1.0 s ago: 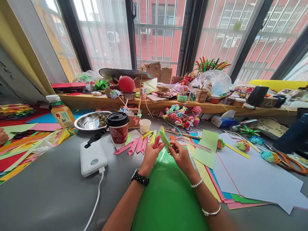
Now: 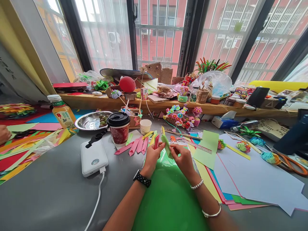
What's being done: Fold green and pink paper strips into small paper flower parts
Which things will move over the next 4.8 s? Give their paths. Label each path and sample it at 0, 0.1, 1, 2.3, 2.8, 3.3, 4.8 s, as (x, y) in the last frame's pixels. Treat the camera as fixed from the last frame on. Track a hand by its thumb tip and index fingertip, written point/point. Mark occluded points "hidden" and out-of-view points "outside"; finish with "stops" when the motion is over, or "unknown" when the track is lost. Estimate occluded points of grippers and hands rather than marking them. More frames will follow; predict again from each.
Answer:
left hand: (167, 143)/(165, 145) (166, 142)/(164, 145) (167, 144)/(166, 146) (167, 145)/(170, 148) (166, 142)/(166, 147) (161, 139)/(158, 146) (164, 141)/(157, 148)
right hand: (171, 148)/(168, 147) (170, 149)/(167, 146) (169, 151)/(165, 145) (168, 154)/(169, 159) (168, 153)/(166, 159) (165, 157)/(164, 146) (169, 147)/(164, 150)

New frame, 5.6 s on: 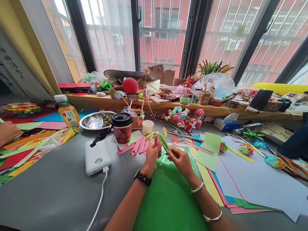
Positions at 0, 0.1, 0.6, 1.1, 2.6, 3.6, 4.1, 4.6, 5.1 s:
folded green paper strips: (164, 142) (164, 142) (166, 143) (167, 145) (167, 144) (174, 157) (173, 150) (176, 148) (174, 150)
folded pink paper strips: (156, 141) (156, 140) (159, 142) (159, 143) (159, 142) (167, 150) (166, 148) (168, 145) (170, 146)
left hand: (164, 142)/(157, 151) (164, 142)/(157, 150) (169, 144)/(165, 148) (169, 143)/(161, 152) (168, 144)/(171, 147) (178, 155)/(167, 161) (175, 152)/(169, 159) (171, 146)/(172, 150) (172, 147)/(170, 153)
right hand: (167, 151)/(164, 151) (167, 152)/(164, 152) (171, 151)/(168, 151) (173, 150)/(169, 148) (168, 157)/(168, 160) (175, 147)/(171, 148) (173, 148)/(170, 150) (176, 147)/(175, 148) (174, 148)/(171, 149)

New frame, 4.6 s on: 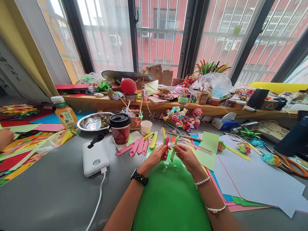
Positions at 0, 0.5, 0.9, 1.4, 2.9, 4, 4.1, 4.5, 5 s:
folded green paper strips: (174, 148) (172, 150) (172, 149) (172, 150) (172, 151) (169, 160) (170, 159) (178, 168) (176, 162)
folded pink paper strips: (166, 145) (168, 146) (169, 147) (169, 149) (169, 150) (170, 158) (170, 158) (177, 165) (173, 164)
left hand: (169, 146)/(170, 150) (170, 147)/(168, 153) (171, 147)/(171, 155) (173, 149)/(176, 152) (174, 151)/(176, 157) (172, 157)/(174, 164) (172, 156)/(175, 162) (172, 176)/(172, 180) (172, 170)/(172, 175)
right hand: (174, 147)/(173, 148) (172, 148)/(169, 149) (172, 148)/(170, 152) (172, 149)/(171, 151) (171, 149)/(169, 150) (170, 154)/(172, 157) (170, 153)/(172, 156) (177, 178)/(172, 169) (171, 167)/(174, 166)

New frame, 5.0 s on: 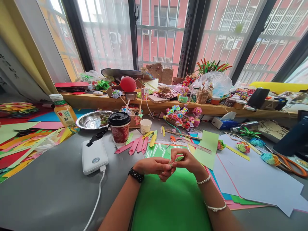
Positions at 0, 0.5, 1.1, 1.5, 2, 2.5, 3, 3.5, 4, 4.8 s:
folded green paper strips: (175, 160) (175, 147) (169, 145) (168, 150) (167, 151) (167, 152) (166, 151) (166, 151) (166, 152) (164, 155)
folded pink paper strips: (172, 163) (172, 149) (169, 147) hidden hidden hidden hidden hidden (166, 154) (164, 156)
left hand: (172, 168)/(171, 173) (173, 150)/(177, 148) (168, 147)/(170, 144) (167, 152)/(169, 150) (165, 155)/(168, 152) (165, 154)/(169, 154) (162, 153)/(167, 151) (162, 153)/(166, 152) (162, 153)/(164, 152) (155, 156)/(163, 152)
right hand: (171, 166)/(173, 164) (174, 147)/(175, 149) (173, 151)/(171, 141) (169, 153)/(168, 151) (169, 153)/(168, 153) (168, 154)/(167, 153) (169, 154)/(167, 152) (169, 154)/(167, 151) (169, 155)/(168, 154) (170, 156)/(168, 155)

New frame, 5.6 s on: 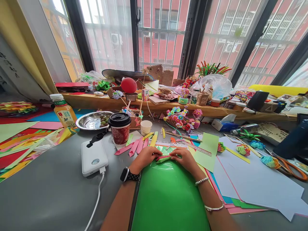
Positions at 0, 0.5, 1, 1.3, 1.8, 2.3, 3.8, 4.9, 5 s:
folded green paper strips: (164, 158) (163, 159) (163, 158) (163, 158) (165, 149) (162, 143) (162, 145) (167, 145) (167, 145)
folded pink paper strips: (163, 160) (163, 159) (162, 157) (162, 157) (165, 148) (164, 142) (164, 144) stops
left hand: (157, 155)/(163, 156) (158, 157)/(162, 157) (154, 155)/(159, 152) (155, 156)/(162, 155) (158, 144)/(158, 146) (170, 146)/(169, 146) (170, 148)/(169, 149) stops
right hand: (170, 157)/(169, 156) (170, 157)/(168, 155) (170, 157)/(168, 156) (170, 158)/(168, 155) (174, 151)/(171, 149) (172, 149)/(170, 146) (170, 151)/(169, 152) (173, 149)/(170, 149) (173, 149)/(170, 149)

